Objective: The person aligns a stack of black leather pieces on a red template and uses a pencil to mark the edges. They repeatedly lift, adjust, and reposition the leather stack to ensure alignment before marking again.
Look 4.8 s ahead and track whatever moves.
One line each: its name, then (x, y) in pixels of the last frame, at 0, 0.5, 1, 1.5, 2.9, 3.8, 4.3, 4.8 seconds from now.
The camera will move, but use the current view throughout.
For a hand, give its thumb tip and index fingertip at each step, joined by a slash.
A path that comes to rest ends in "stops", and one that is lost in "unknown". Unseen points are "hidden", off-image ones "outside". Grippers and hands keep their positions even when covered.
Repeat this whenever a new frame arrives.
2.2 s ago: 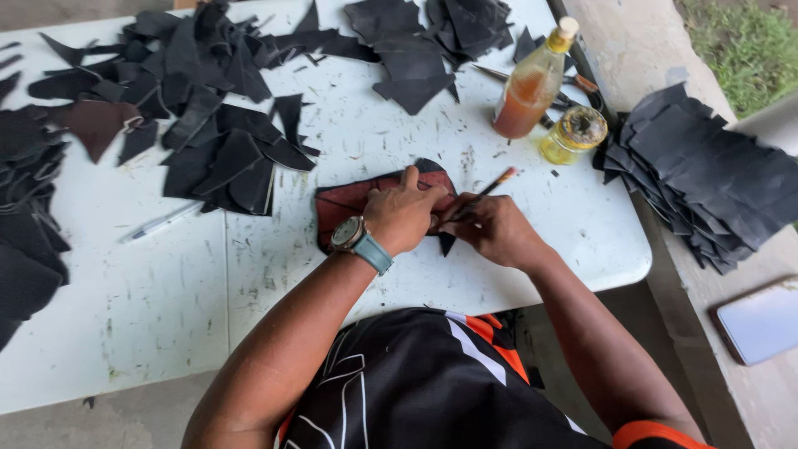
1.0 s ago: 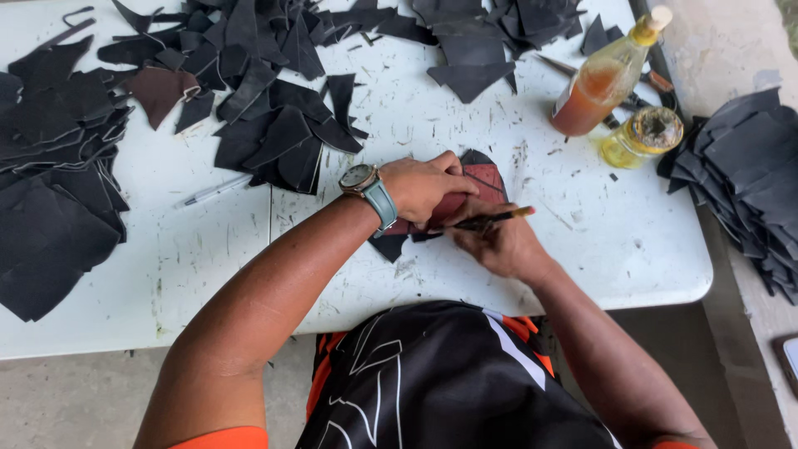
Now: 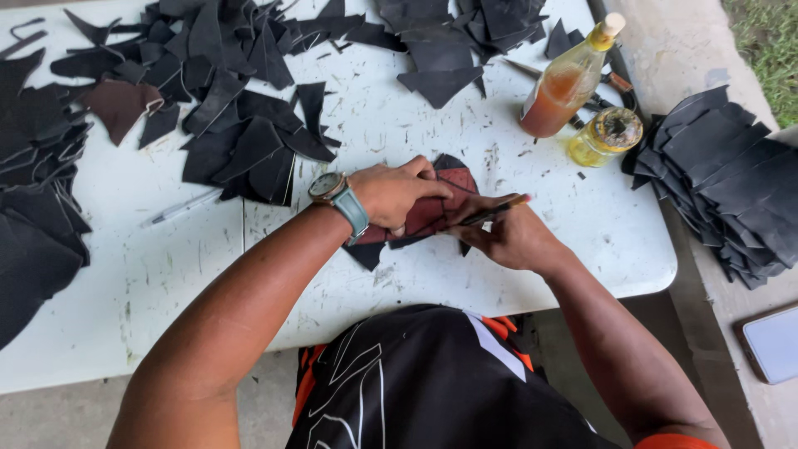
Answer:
black pencil with orange tip: (490, 212) (521, 210) (503, 205) (494, 190) (427, 217) (519, 133) (342, 177) (320, 183)
red template with black lines: (414, 210) (422, 208) (414, 211) (398, 205) (396, 203) (415, 196) (403, 196) (400, 194)
black leather patchwork panel: (401, 241) (407, 240) (407, 240) (392, 233) (358, 247) (472, 228) (435, 159) (429, 154)
left hand: (390, 234)/(446, 198) (399, 234)/(454, 194) (394, 235)/(449, 197) (369, 225)/(433, 201) (361, 224)/(422, 203) (417, 218)/(438, 203) (432, 239)/(420, 226) (424, 225)/(428, 190)
right hand: (463, 234)/(462, 226) (488, 226)/(486, 221) (477, 226)/(475, 226) (447, 216)/(445, 206) (387, 238)/(387, 229) (462, 152)/(460, 143) (330, 220)/(343, 210) (321, 219)/(343, 202)

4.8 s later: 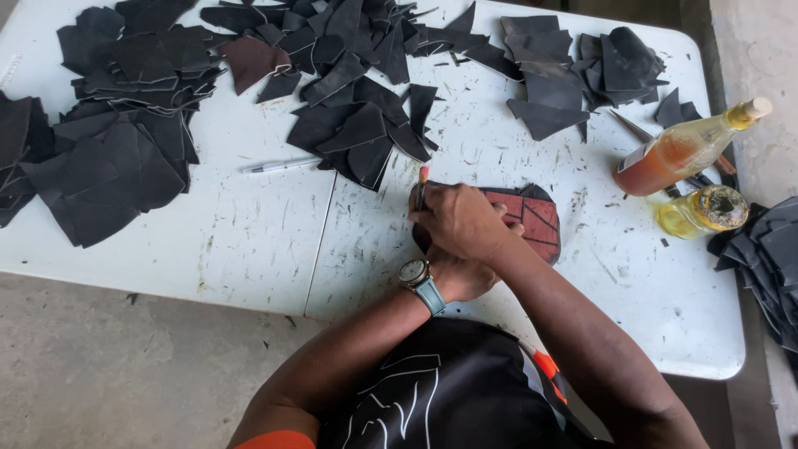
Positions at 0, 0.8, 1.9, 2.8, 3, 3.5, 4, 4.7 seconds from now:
black pencil with orange tip: (420, 191) (440, 203) (433, 206) (430, 181) (443, 147) (443, 144) (469, 146) (593, 171)
black leather patchwork panel: (530, 192) (529, 194) (533, 198) (536, 193) (531, 201) (533, 201) (535, 275) (543, 278)
left hand: (504, 257)/(518, 225) (505, 260)/(519, 226) (509, 258)/(522, 225) (509, 265)/(504, 239) (517, 273)/(518, 228) (511, 267)/(514, 237) (511, 266)/(524, 231) (528, 262)/(533, 237)
right hand: (412, 224)/(434, 214) (423, 234)/(445, 227) (419, 227)/(444, 224) (421, 207)/(442, 202) (425, 190)/(440, 185) (430, 185)/(432, 177) (450, 183)/(457, 178) (557, 202)/(561, 199)

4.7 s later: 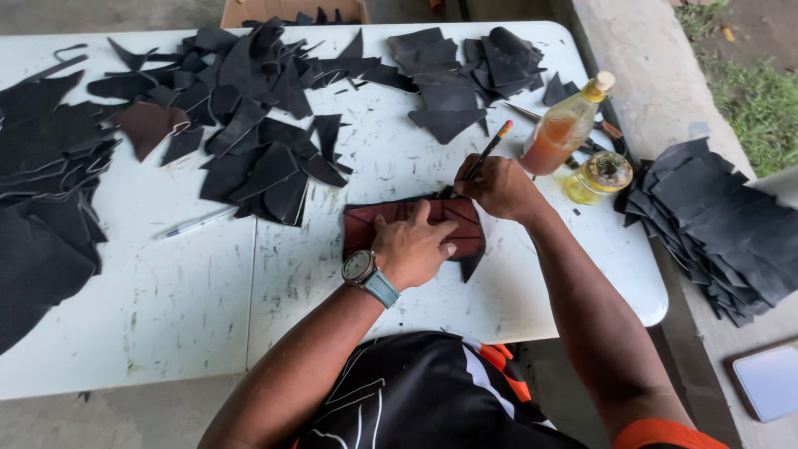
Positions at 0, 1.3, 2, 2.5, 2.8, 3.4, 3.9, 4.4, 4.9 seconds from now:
black pencil with orange tip: (484, 155) (460, 209) (603, 123) (565, 133) (546, 156) (545, 161) (587, 147) (550, 183) (520, 211)
red template with black lines: (413, 231) (465, 258) (502, 236) (546, 209) (492, 233) (507, 241) (683, 197) (529, 186) (477, 179)
black leather patchwork panel: (469, 263) (528, 292) (664, 169) (668, 157) (557, 180) (571, 190) outside (756, 199) (734, 194)
left hand: (451, 252)/(452, 227) (418, 293)/(409, 221) (341, 149)/(405, 151) (385, 174)/(405, 145) (330, 169)/(401, 146) (318, 180)/(408, 155) (369, 196)/(441, 155) (425, 246)/(427, 217) (417, 273)/(406, 232)
right hand: (461, 190)/(465, 187) (471, 228)/(464, 207) (559, 189)/(552, 166) (554, 171)/(535, 149) (512, 209)/(510, 165) (559, 176)/(507, 156) (556, 184)/(562, 162) (709, 188)/(728, 176) (515, 219)/(522, 193)

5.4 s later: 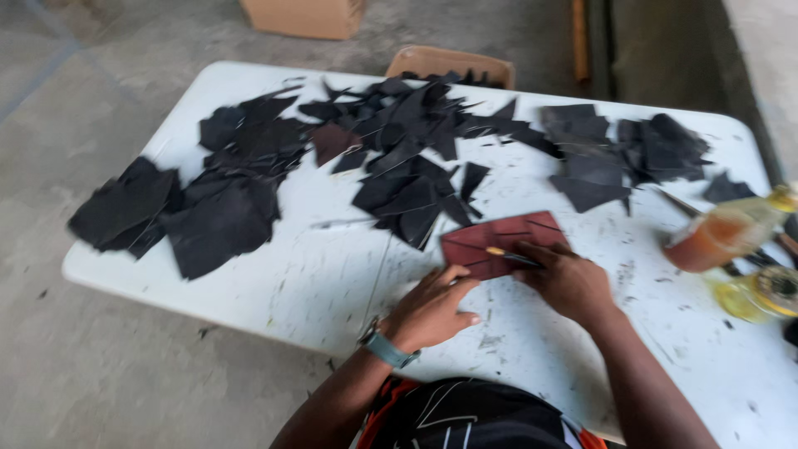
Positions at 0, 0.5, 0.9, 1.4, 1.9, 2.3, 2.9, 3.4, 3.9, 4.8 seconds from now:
black pencil with orange tip: (519, 258) (550, 262) (538, 256) (559, 257) (559, 257) (559, 257) (559, 257) (554, 257) (593, 226) (621, 225)
red template with black lines: (505, 246) (528, 254) (545, 238) (613, 241) (613, 241) (613, 241) (613, 241) (589, 240) (603, 236) (688, 236)
black leather patchwork panel: (405, 197) (397, 192) (415, 187) (470, 216) (460, 178) (533, 292) (543, 317) stops
left hand: (477, 318)/(476, 279) (428, 244)/(408, 217) (395, 187)/(398, 186) (431, 227)/(444, 219) (416, 212)/(429, 201) (485, 255)/(531, 263) (498, 289)/(499, 273) (507, 314)/(495, 270) (499, 296)/(490, 264) (475, 255)/(499, 267)
right hand: (513, 274)/(515, 240) (543, 283)/(553, 252) (539, 268)/(555, 236) (507, 259)/(513, 230) (553, 201)/(515, 185) (575, 291)/(571, 263) (615, 347)/(655, 326) (591, 249)/(583, 241) (600, 250)/(600, 229) (680, 279)/(702, 238)

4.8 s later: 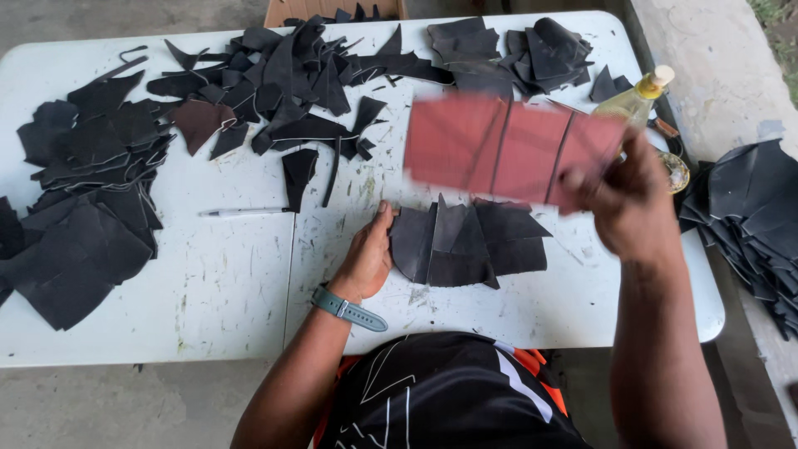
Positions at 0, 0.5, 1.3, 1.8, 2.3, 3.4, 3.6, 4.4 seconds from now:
black pencil with orange tip: (516, 138) (532, 133) stops
red template with black lines: (514, 150) (485, 240) (477, 244) (477, 242) (471, 245) stops
black leather patchwork panel: (466, 242) (462, 276) (473, 208) (478, 206) stops
left hand: (382, 204)/(413, 209) (376, 199)/(413, 206) (411, 234)/(413, 212) (409, 232)/(413, 211) (412, 241)/(415, 216) (412, 235)/(411, 214) (411, 237)/(414, 218) (405, 234)/(409, 215)
right hand: (572, 181)/(586, 133) (525, 252)/(538, 211) (527, 248)/(523, 216) (523, 235)/(517, 219) (522, 250)/(523, 222) (526, 243)/(521, 215) (526, 247)/(520, 219) (519, 243)/(516, 215)

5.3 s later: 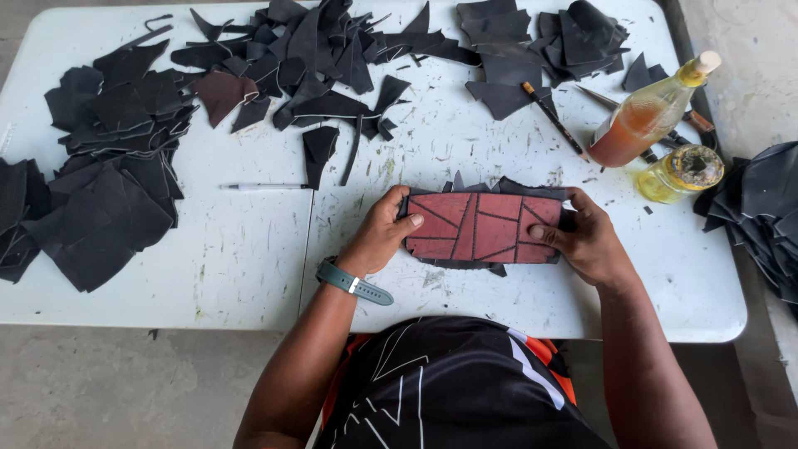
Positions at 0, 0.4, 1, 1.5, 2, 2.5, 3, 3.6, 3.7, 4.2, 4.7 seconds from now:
red template with black lines: (483, 228) (483, 230) (581, 227) (596, 229) stops
black leather patchwork panel: (489, 190) (471, 267) (465, 235) (459, 236) (467, 228) (453, 228) (451, 235) (455, 247) (453, 251) stops
small yellow glue jar: (680, 175) (680, 175) (693, 154) (673, 146) (665, 158) (658, 164) stops
left hand: (422, 217)/(422, 192) (428, 233)/(427, 195) (425, 230)/(427, 202) (427, 227)/(426, 203) (429, 225)/(427, 191) (423, 225)/(424, 201) (422, 216)/(412, 200) (425, 227)/(421, 202) (424, 225)/(428, 209) (417, 227)/(421, 208) (424, 226)/(418, 195)
right hand: (532, 226)/(540, 193) (519, 235)/(542, 201) (560, 220)/(593, 166) (458, 228)/(460, 184) (630, 181)/(697, 132) (496, 222)/(546, 157) (437, 226)/(445, 213) (444, 234)/(437, 199) (443, 238)/(442, 216) (443, 233)/(440, 204) (441, 233)/(439, 200)

